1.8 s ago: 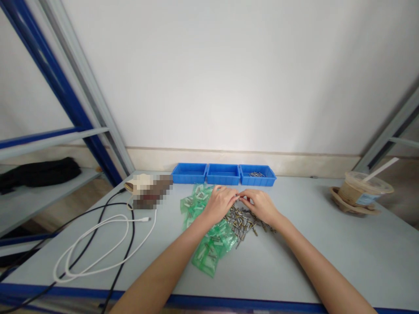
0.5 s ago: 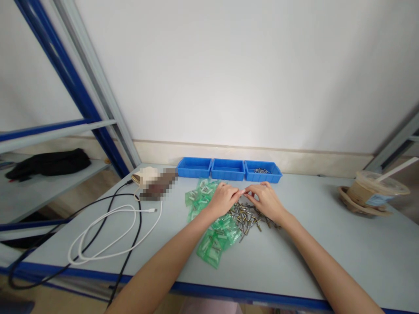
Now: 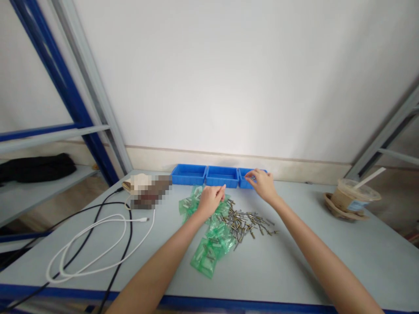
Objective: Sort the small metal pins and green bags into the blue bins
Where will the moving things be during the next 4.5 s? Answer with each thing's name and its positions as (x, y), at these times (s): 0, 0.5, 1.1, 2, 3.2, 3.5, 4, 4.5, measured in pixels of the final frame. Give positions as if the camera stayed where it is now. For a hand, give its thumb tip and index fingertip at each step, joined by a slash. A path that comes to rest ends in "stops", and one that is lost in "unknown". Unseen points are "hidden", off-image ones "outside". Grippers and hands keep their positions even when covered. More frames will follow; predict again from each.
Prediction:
small silver-white gauge tool: (225, 186) (227, 192) (230, 194) (235, 200) (236, 199) (237, 200) (235, 197) (237, 195)
left hand: (226, 186)/(224, 201) (229, 191)/(225, 205) (232, 195)/(227, 203) (236, 203)/(234, 204) (236, 200)/(234, 204) (236, 201)/(235, 204) (239, 201)/(237, 200) (237, 198)/(238, 202)
right hand: (246, 178)/(246, 177) (237, 201)/(236, 202) (239, 201)/(243, 198) (240, 199)/(238, 201) (240, 199)/(237, 200) (240, 202)/(237, 202) (240, 198)/(238, 197) (242, 198)/(238, 193)

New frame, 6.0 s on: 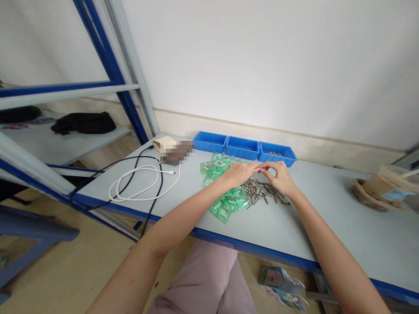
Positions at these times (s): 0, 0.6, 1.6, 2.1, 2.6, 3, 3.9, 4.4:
small silver-white gauge tool: (258, 168) (256, 166) (248, 160) (257, 171) (256, 166) stops
small metal pin: hidden hidden (256, 179) (262, 170) (259, 167) (259, 165) (257, 168) (258, 169)
left hand: (258, 170)/(254, 168) (255, 166)/(251, 173) (249, 159)/(244, 170) (257, 172)/(254, 172) (257, 167)/(255, 168) (256, 166)/(255, 168) (253, 166)/(251, 173) (256, 166)/(253, 175)
right hand: (259, 169)/(256, 169) (256, 170)/(255, 167) (258, 178)/(257, 178) (263, 169)/(262, 170) (260, 167)/(258, 167) stops

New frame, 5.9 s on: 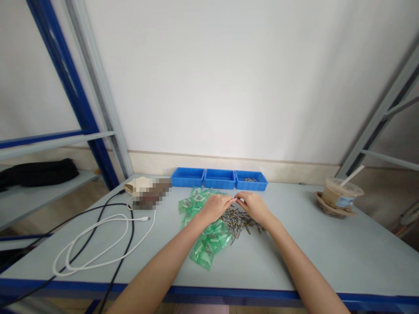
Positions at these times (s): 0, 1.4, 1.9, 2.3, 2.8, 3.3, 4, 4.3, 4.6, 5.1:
small metal pin: hidden hidden hidden hidden (247, 210) (236, 199) stops
left hand: (234, 200)/(229, 207) (222, 191)/(222, 206) (224, 194)/(221, 207) (227, 196)/(221, 205) (229, 200)/(224, 206) (234, 205)/(235, 198) (236, 205)/(235, 201) (235, 206)/(235, 203) (235, 203)/(235, 202) (236, 203)/(234, 202)

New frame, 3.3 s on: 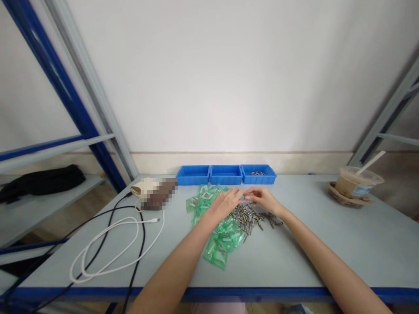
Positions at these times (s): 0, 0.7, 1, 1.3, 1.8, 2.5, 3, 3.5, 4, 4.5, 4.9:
small silver-white gauge tool: (242, 193) (243, 198) (243, 199) (244, 197) (243, 196) (228, 180) (225, 179) (236, 189) (235, 187) (237, 189) (236, 190)
small metal pin: (245, 194) (246, 199) (247, 199) (247, 198) (247, 197) (251, 175) hidden hidden hidden hidden hidden
left hand: (243, 201)/(243, 194) (245, 200)/(243, 197) (244, 202)/(243, 198) (244, 199)/(243, 197) (245, 198)/(243, 197) (228, 181)/(229, 194) (226, 180)/(226, 194) (236, 196)/(237, 193) (236, 191)/(235, 191) (236, 194)/(238, 192) (237, 192)/(237, 195)
right hand: (245, 197)/(245, 196) (246, 199)/(245, 201) (247, 197)/(247, 200) (248, 198)/(245, 199) (248, 198)/(245, 198) (253, 177)/(251, 177) (235, 197)/(236, 196) (239, 191)/(239, 193) (238, 190)/(237, 190) (239, 191)/(237, 193) (240, 191)/(236, 193)

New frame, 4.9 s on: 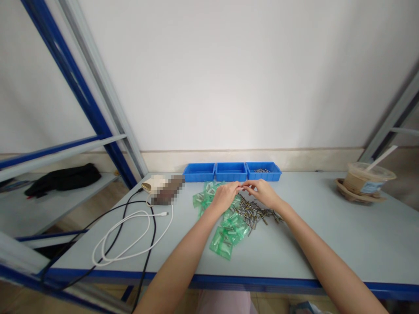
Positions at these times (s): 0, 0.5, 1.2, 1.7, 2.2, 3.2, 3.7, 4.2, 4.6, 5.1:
small silver-white gauge tool: (240, 186) (243, 184) (243, 185) (242, 185) (240, 181) (243, 187) (249, 192) stops
small metal pin: hidden hidden hidden hidden hidden (277, 198) (252, 190) stops
left hand: (241, 188)/(241, 190) (243, 188)/(242, 191) (244, 188)/(243, 191) (244, 188)/(242, 190) (239, 182)/(237, 195) (243, 188)/(239, 193) (248, 194)/(245, 197) (251, 193)/(248, 192) stops
right hand: (244, 187)/(241, 189) (245, 188)/(244, 189) (245, 190)/(244, 190) (247, 189)/(244, 189) (248, 181)/(248, 184) (276, 195)/(275, 198) (250, 190)/(249, 191) (254, 192)/(250, 194) stops

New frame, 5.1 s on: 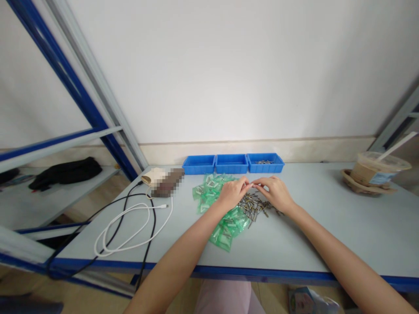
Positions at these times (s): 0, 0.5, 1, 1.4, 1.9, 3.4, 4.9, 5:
small silver-white gauge tool: (251, 184) (250, 186) (238, 174) (238, 172) (241, 180) (252, 185) (243, 177) (247, 179)
small metal pin: (253, 185) (253, 187) (259, 152) hidden hidden hidden hidden hidden
small metal pin: hidden hidden hidden (270, 189) (273, 172) (254, 186) hidden hidden
left hand: (252, 185)/(248, 187) (250, 187)/(248, 191) (238, 175)/(236, 188) (238, 174)/(235, 187) (241, 180)/(240, 181) (251, 187)/(247, 188) (242, 178)/(237, 189) (245, 180)/(239, 191)
right hand: (253, 185)/(250, 186) (254, 188)/(251, 187) (260, 155)/(259, 155) (272, 187)/(274, 186) (271, 174)/(272, 176) (254, 187)/(251, 186) (278, 197)/(275, 190) (283, 203)/(280, 199)

